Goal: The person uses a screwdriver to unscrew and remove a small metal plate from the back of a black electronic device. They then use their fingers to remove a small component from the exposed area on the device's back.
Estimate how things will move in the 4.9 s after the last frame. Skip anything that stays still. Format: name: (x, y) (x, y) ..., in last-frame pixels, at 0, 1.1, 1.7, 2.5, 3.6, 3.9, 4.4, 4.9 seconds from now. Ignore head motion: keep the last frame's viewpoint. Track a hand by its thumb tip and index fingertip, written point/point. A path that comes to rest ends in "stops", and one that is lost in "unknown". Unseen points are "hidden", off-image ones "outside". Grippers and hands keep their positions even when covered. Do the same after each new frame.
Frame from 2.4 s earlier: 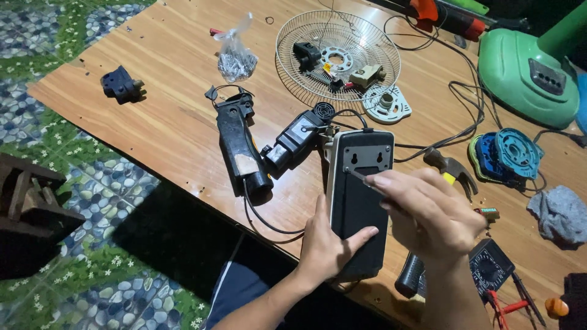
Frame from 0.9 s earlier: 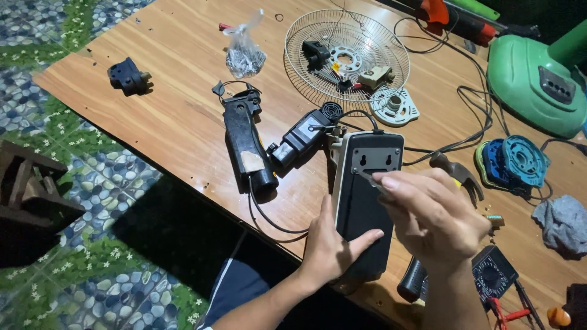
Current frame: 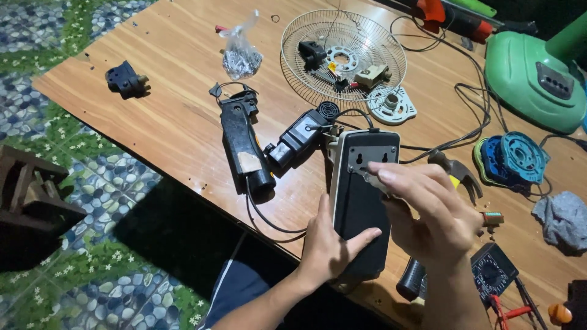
right hand: (385, 194)/(384, 180) (399, 185)/(398, 180) (366, 194)/(393, 180) (433, 219)/(428, 203) (417, 217)/(414, 208) (410, 221)/(412, 209) (418, 187)/(421, 180) (400, 152)/(405, 141)

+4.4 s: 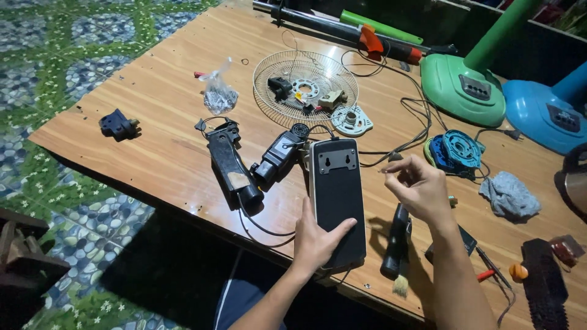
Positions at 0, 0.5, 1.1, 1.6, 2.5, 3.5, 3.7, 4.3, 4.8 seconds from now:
clear-handled screwdriver: hidden hidden hidden hidden hidden hidden (385, 138) (359, 150) (360, 153)
right hand: (382, 178)/(383, 172) (359, 147)/(361, 139) (336, 156)/(332, 145) (329, 155)/(318, 153) (325, 158)/(315, 156) (362, 153)/(352, 137) (377, 148)/(372, 117) (370, 155)/(377, 140) (373, 158)/(381, 144)

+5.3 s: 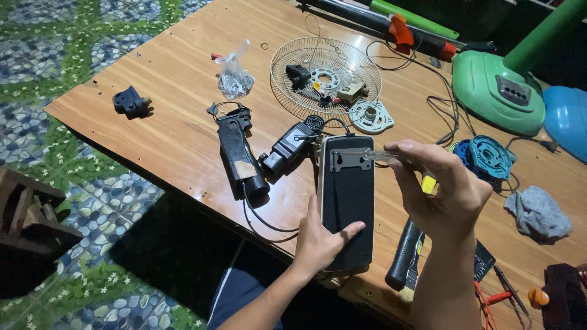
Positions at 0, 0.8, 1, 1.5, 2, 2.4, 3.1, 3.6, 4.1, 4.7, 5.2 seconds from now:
clear-handled screwdriver: (379, 156) (374, 161) (372, 159) (371, 156) (370, 160) (363, 165) (362, 161) (360, 161) (359, 160) stops
right hand: (392, 162)/(404, 149) (379, 170)/(401, 157) (373, 167)/(394, 154) (385, 168)/(385, 139) (379, 168)/(378, 147) (362, 168)/(375, 161) (364, 167)/(375, 160) (366, 171)/(373, 160) (361, 167)/(368, 150) (371, 166)/(371, 158) (367, 170)/(369, 159)

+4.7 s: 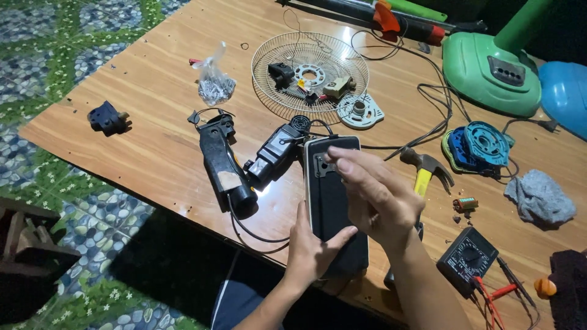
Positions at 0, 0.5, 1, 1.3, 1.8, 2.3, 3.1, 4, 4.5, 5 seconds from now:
right hand: (348, 173)/(344, 166) (343, 178)/(341, 168) (342, 178)/(360, 176) (343, 178)/(360, 175) (341, 180)/(353, 177) (333, 177)/(336, 165) (326, 182)/(327, 175) (340, 170)/(353, 165) (334, 176)/(343, 167) (335, 176)/(339, 169)

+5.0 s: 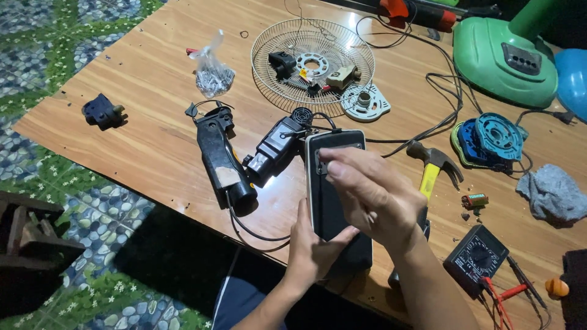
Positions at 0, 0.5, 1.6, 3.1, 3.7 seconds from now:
right hand: (335, 175)/(338, 169) (341, 174)/(354, 165) (345, 169)/(350, 160) (338, 175)/(341, 164) (337, 181)/(338, 170)

